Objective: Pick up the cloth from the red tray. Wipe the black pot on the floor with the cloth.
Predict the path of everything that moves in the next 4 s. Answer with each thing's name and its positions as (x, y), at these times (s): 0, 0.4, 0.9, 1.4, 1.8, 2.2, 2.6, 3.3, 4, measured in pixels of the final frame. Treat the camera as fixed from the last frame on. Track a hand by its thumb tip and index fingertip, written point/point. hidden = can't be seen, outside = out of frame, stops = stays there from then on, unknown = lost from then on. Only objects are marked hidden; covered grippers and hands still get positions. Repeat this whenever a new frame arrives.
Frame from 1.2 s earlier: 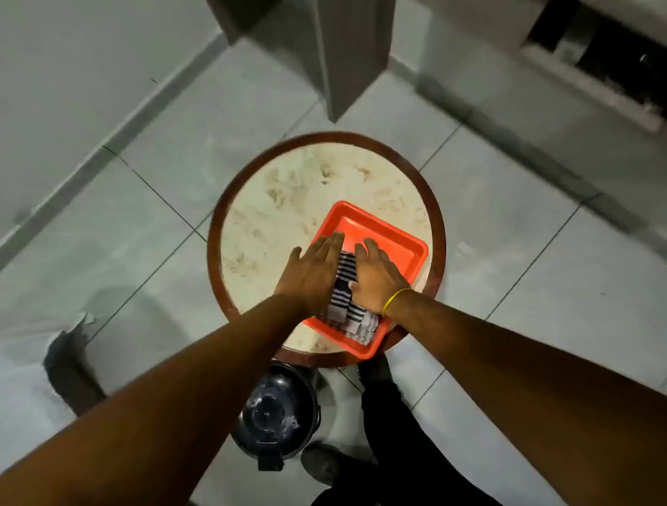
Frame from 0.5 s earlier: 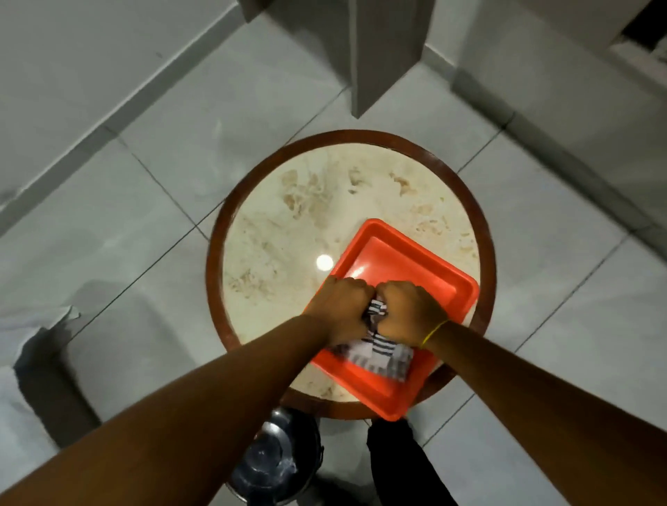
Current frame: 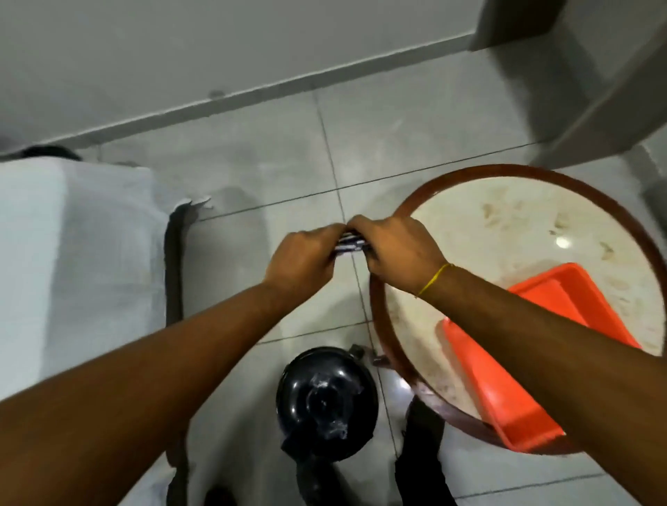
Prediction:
black and white checked cloth: (350, 243) (309, 370) (322, 384) (305, 413) (304, 405) (349, 403) (341, 424) (339, 433) (309, 430)
left hand: (336, 247)/(348, 225) (299, 395)/(305, 371) (274, 439)/(290, 446) (275, 450)/(285, 453) (274, 444)/(284, 449) (277, 449)/(286, 455) (276, 445)/(291, 453) (265, 439)/(286, 448) (267, 437)/(290, 440)
right hand: (368, 245)/(353, 228) (325, 390)/(308, 370) (297, 384)/(306, 357) (297, 450)/(278, 427) (287, 434)/(275, 408) (333, 381)/(360, 380) (332, 415)/(377, 403) (360, 441)/(342, 460) (310, 469)/(288, 450)

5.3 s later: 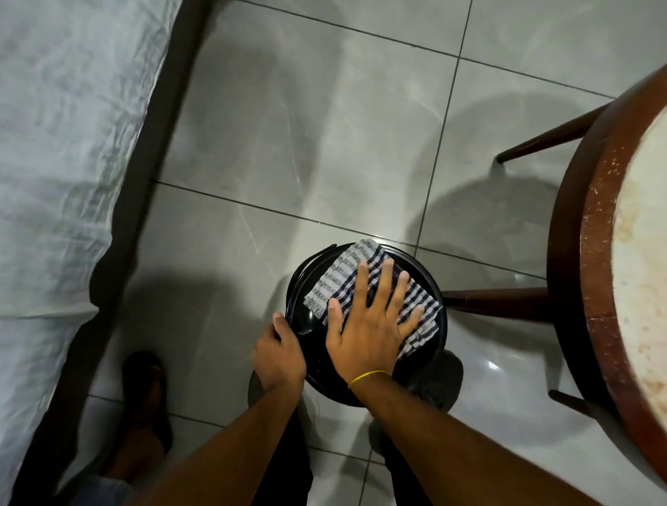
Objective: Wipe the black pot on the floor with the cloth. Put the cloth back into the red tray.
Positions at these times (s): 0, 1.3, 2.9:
black and white checked cloth: (372, 297) (402, 307) outside
right hand: (333, 302)/(365, 264) (403, 296)/(444, 287) outside

